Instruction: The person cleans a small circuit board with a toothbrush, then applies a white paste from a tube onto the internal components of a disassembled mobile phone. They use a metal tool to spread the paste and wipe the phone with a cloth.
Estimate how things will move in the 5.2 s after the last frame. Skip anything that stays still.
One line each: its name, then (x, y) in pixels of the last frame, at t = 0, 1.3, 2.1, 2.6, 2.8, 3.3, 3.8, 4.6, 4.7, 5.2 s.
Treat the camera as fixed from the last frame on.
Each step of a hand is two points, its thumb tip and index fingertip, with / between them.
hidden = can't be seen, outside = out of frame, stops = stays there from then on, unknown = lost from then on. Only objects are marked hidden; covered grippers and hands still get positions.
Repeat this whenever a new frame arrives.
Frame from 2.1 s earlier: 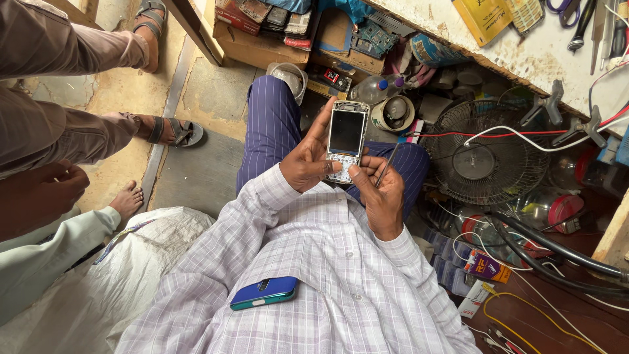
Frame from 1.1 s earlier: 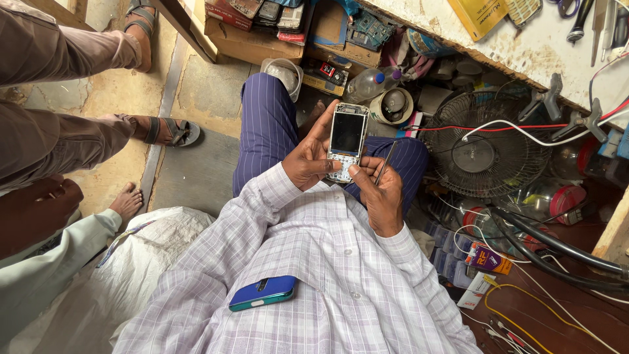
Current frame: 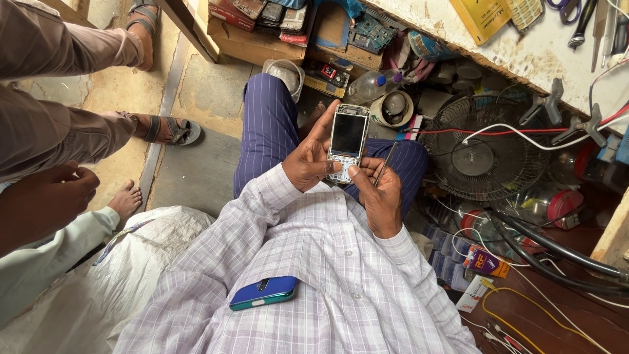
left hand: (340, 169)/(334, 102) (340, 169)/(334, 103) (323, 137)/(331, 97) (313, 131)/(332, 97) (319, 166)/(332, 94) (326, 171)/(330, 100) (325, 172)/(329, 102) (351, 165)/(337, 98) (353, 160)/(347, 106) (347, 157)/(345, 116)

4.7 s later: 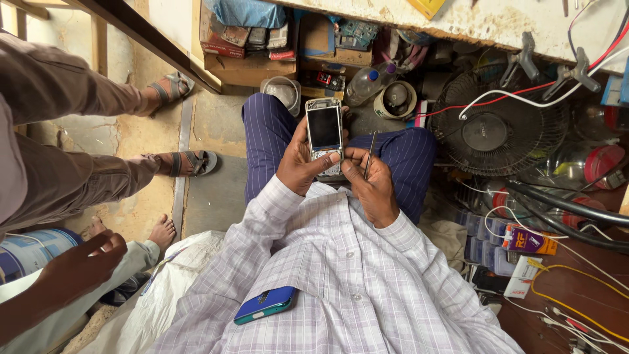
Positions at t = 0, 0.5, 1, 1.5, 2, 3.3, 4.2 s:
disassembled keypad mobile phone: (325, 139) (323, 137) (322, 125) (319, 123) (324, 127) (238, 145) (212, 193)
left hand: (341, 159)/(326, 107) (335, 158)/(327, 117) (334, 164)/(323, 104) (329, 158)/(317, 91) (327, 143)/(321, 95) (240, 163)/(225, 102) (216, 214)/(196, 161)
right hand: (346, 163)/(343, 154) (345, 161)/(343, 152) outside outside (353, 134)/(354, 89) unknown

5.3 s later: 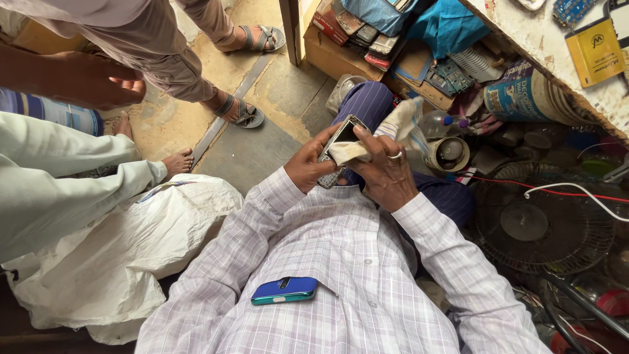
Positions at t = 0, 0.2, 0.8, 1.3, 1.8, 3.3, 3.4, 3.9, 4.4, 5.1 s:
off-white wiping cloth: (385, 135) (384, 143) (388, 129) (386, 139) (401, 119) (390, 118) (388, 119) (399, 125) (398, 129) (399, 130)
right hand: (366, 168)/(346, 160) (360, 170)/(348, 162) (363, 159)/(351, 147) (361, 157)/(348, 153) (373, 150)/(356, 138) (371, 152)/(356, 148) (373, 150)/(355, 143) (374, 160)/(369, 150) stops

